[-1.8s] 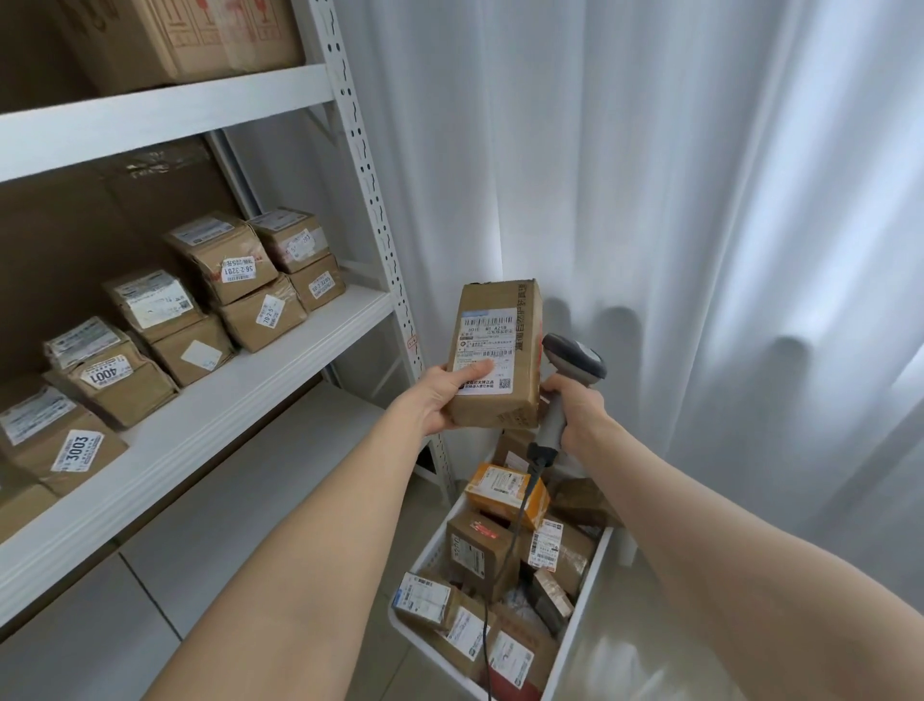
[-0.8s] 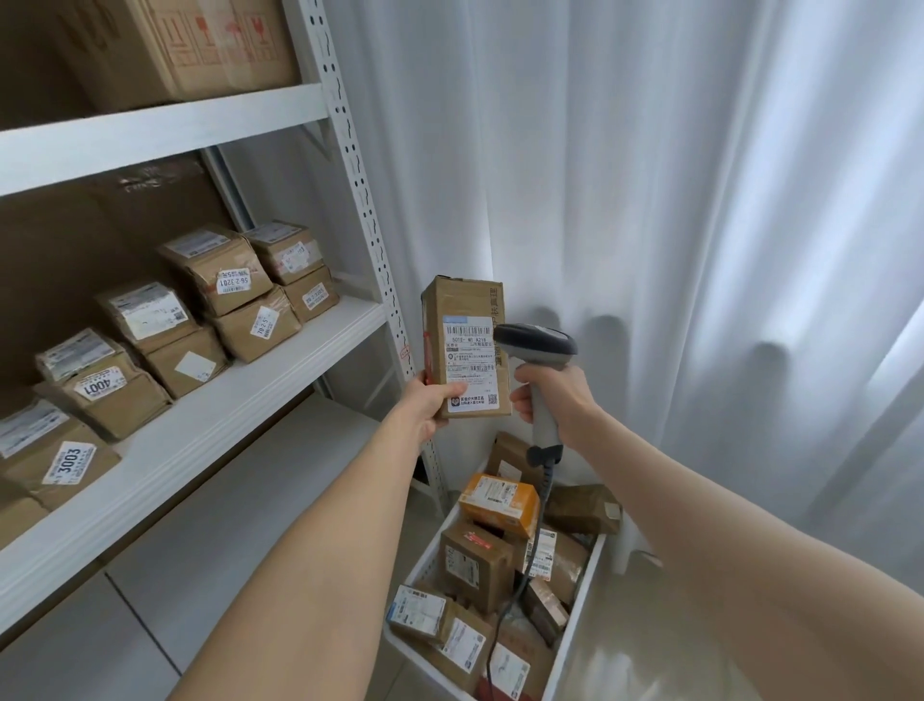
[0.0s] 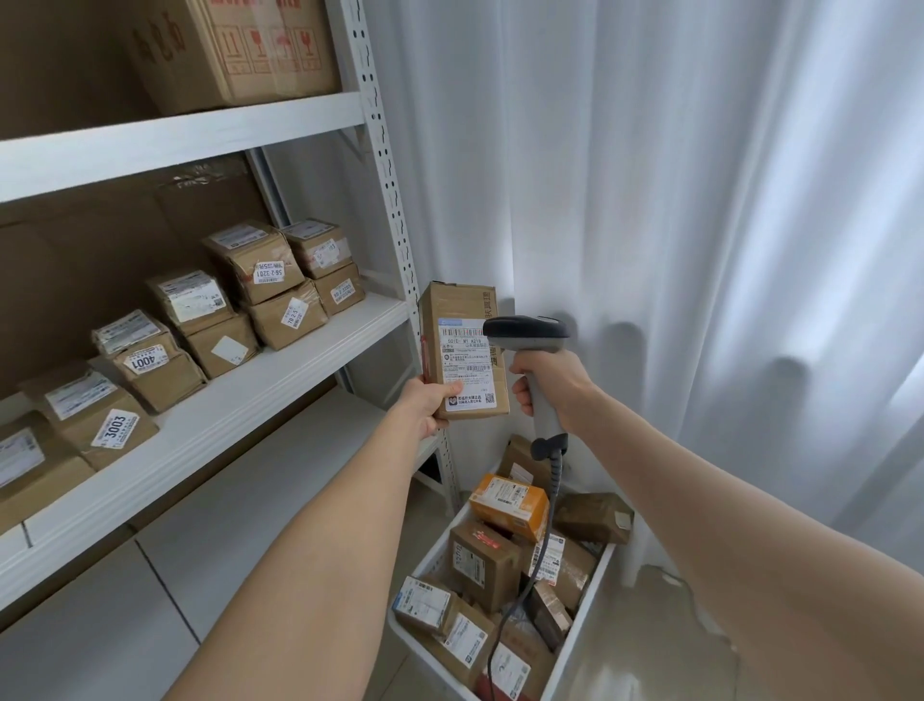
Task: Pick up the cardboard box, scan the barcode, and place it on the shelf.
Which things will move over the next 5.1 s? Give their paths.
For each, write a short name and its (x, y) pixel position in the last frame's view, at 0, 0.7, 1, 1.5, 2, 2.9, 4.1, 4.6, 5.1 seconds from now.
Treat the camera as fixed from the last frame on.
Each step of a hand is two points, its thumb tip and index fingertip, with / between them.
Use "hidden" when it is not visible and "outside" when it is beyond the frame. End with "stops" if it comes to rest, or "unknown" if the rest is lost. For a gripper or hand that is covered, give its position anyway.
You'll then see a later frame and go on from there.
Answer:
handheld barcode scanner: (537, 367) (463, 372) (354, 380) (115, 390) (47, 347) (159, 309) (169, 318) (161, 312) (100, 348)
brown cardboard box with shipping label: (463, 350) (393, 363) (300, 369) (62, 352) outside (72, 299) (98, 308) (61, 300) (42, 369)
left hand: (463, 393)/(455, 382) (392, 405)/(388, 397) (303, 411)/(301, 402) (79, 393)/(75, 392) outside (62, 291)/(66, 315) (98, 309)/(96, 332) (45, 306)/(56, 324) (23, 377)/(31, 390)
right hand: (513, 372)/(511, 374) (439, 380)/(438, 381) (328, 387)/(330, 388) (88, 400)/(87, 404) outside/(31, 344) (135, 310)/(145, 313) (145, 315)/(153, 319) (133, 306)/(148, 313) (74, 342)/(85, 349)

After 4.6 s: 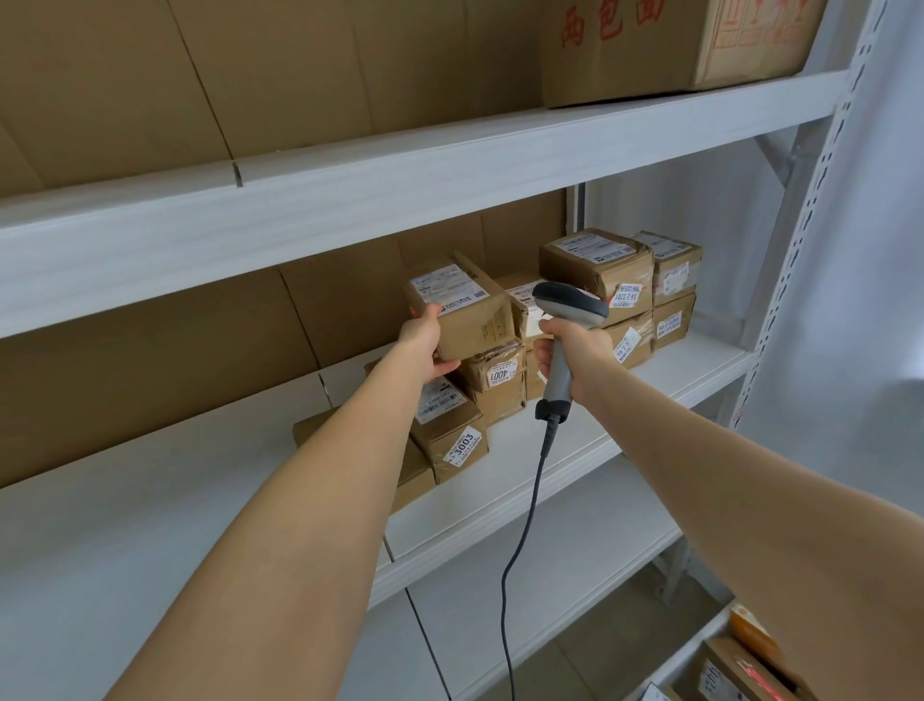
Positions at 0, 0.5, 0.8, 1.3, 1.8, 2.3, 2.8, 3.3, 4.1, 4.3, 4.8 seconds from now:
handheld barcode scanner: (563, 338) (504, 370) (516, 376) (555, 406) (859, 628) outside outside outside (887, 665) (922, 686) outside
brown cardboard box with shipping label: (458, 304) (426, 367) (427, 368) (439, 372) (425, 368) stops
orange cardboard box: (751, 633) (751, 633) (751, 633) (751, 633) (751, 633) (751, 633) (751, 633) (751, 633) (753, 646) (785, 664) (833, 580)
left hand: (445, 308)/(439, 325) (409, 377)/(403, 387) (419, 375)/(409, 392) (423, 342)/(410, 325) (691, 512)/(700, 513) outside outside outside/(900, 660) (844, 666)/(829, 673) (859, 669)/(845, 679) outside/(880, 578)
right hand: (538, 327)/(545, 335) (480, 358)/(490, 369) (491, 365)/(500, 373) (526, 392)/(532, 398) (817, 598)/(824, 604) outside outside outside (864, 653)/(866, 657) (896, 675)/(901, 680) outside

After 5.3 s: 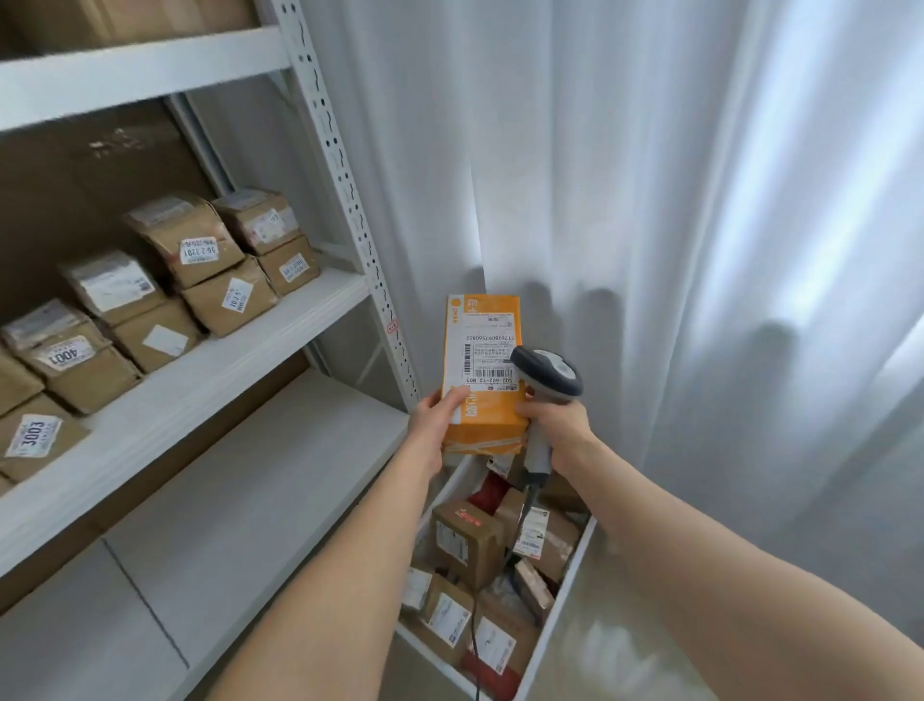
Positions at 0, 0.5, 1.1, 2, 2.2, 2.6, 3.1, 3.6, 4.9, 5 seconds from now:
handheld barcode scanner: (543, 403) (526, 450) (429, 476) (298, 437) (142, 462) outside outside outside outside (49, 404)
orange cardboard box: (484, 371) (455, 383) (369, 380) (211, 398) (43, 446) outside outside outside outside outside
left hand: (469, 388)/(455, 392) (435, 429)/(398, 415) (346, 429)/(312, 416) (151, 439)/(172, 434) outside/(4, 480) outside outside outside outside outside
right hand: (515, 413)/(527, 397) (489, 454)/(502, 436) (395, 474)/(402, 476) (248, 431)/(275, 429) (74, 471)/(111, 454) outside outside outside outside outside/(34, 395)

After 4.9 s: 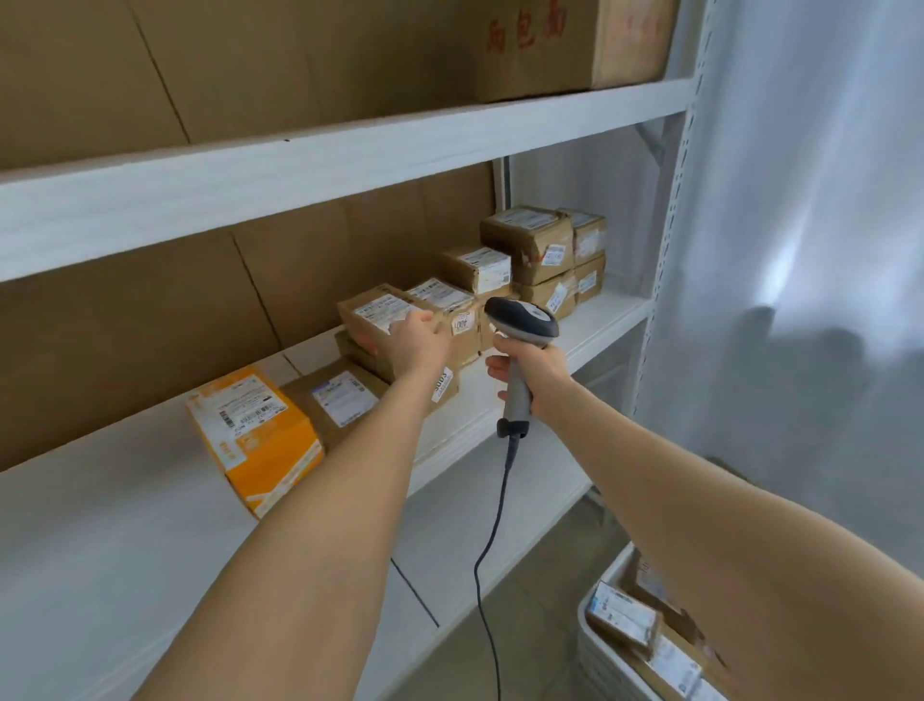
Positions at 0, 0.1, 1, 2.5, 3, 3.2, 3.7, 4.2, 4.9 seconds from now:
handheld barcode scanner: (520, 354) (561, 357) outside (901, 585) (919, 531) outside outside outside outside
taped brown box with pale sticker: hidden hidden hidden (830, 553) (881, 509) (901, 472) outside outside outside
left hand: (433, 324)/(426, 310) (478, 323)/(468, 310) (869, 482)/(850, 465) (851, 588)/(858, 542) (860, 525)/(821, 474) (858, 462)/(798, 431) (891, 388)/(819, 341) outside/(923, 363) outside/(883, 397)
right hand: (490, 342)/(500, 346) (532, 346)/(539, 348) outside (882, 567)/(880, 574) (896, 511)/(896, 519) (910, 472)/(915, 481) outside/(918, 397) outside outside

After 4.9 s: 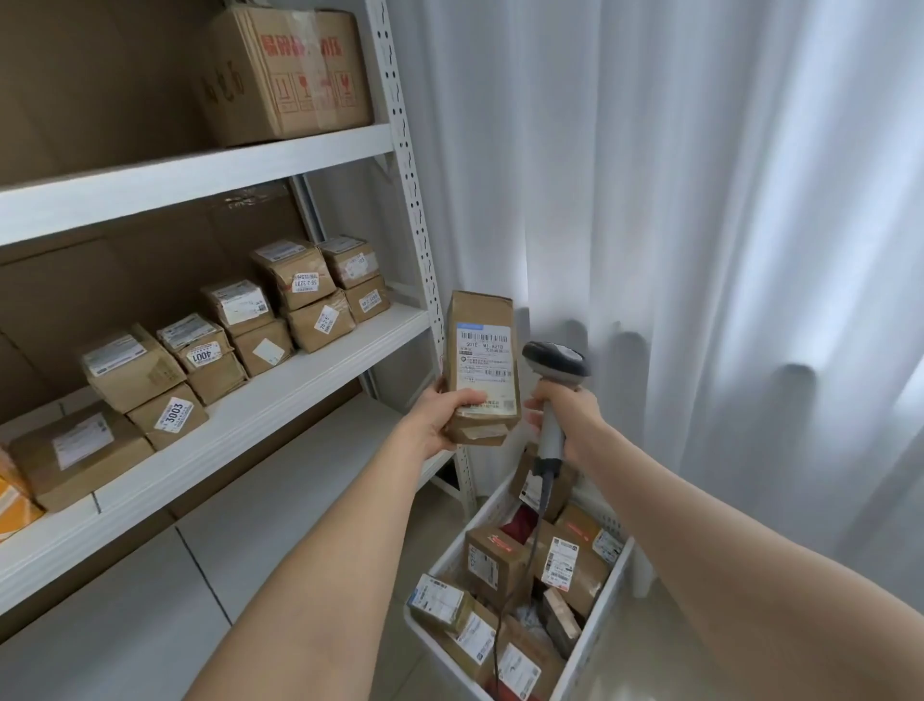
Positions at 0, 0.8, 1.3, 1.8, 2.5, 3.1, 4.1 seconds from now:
handheld barcode scanner: (553, 395) (454, 401) (413, 410) (392, 428) (91, 422) outside (47, 411)
taped brown box with pale sticker: (481, 366) (391, 369) (344, 372) (310, 401) outside outside (8, 422)
left hand: (484, 401)/(472, 386) (401, 400)/(393, 378) (363, 405)/(353, 382) (331, 427)/(315, 408) outside/(4, 426) outside outside/(23, 416)
right hand: (532, 397)/(534, 393) (430, 401)/(433, 403) (391, 411)/(393, 413) (362, 429)/(364, 434) (27, 421)/(70, 417) outside (22, 418)/(35, 410)

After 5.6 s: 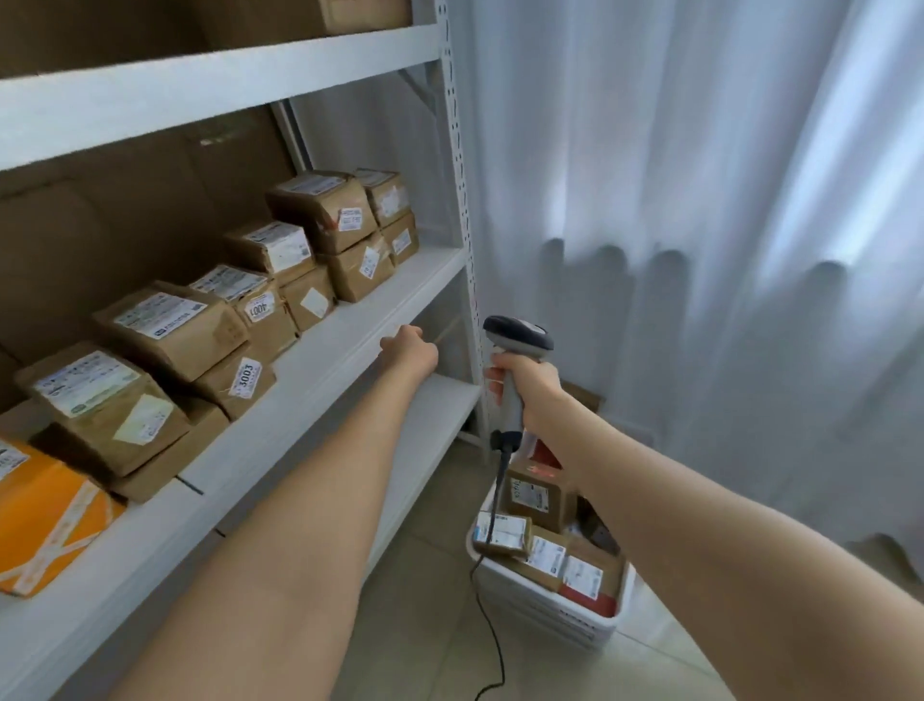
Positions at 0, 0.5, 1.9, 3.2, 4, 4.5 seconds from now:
handheld barcode scanner: (514, 370) (656, 397) (579, 474) (645, 315) (668, 308) (650, 310)
brown box with red sticker: (539, 493) (539, 493) (547, 490) (604, 277) (611, 269) (587, 269)
left hand: (422, 347)/(415, 331) (565, 389)/(556, 377) (559, 472)/(543, 489) (601, 278)/(587, 285) (603, 285)/(556, 291) (569, 291)/(530, 296)
right hand: (492, 369)/(495, 368) (634, 383)/(635, 392) (566, 466)/(568, 472) (621, 305)/(622, 312) (645, 297)/(635, 299) (625, 303)/(624, 302)

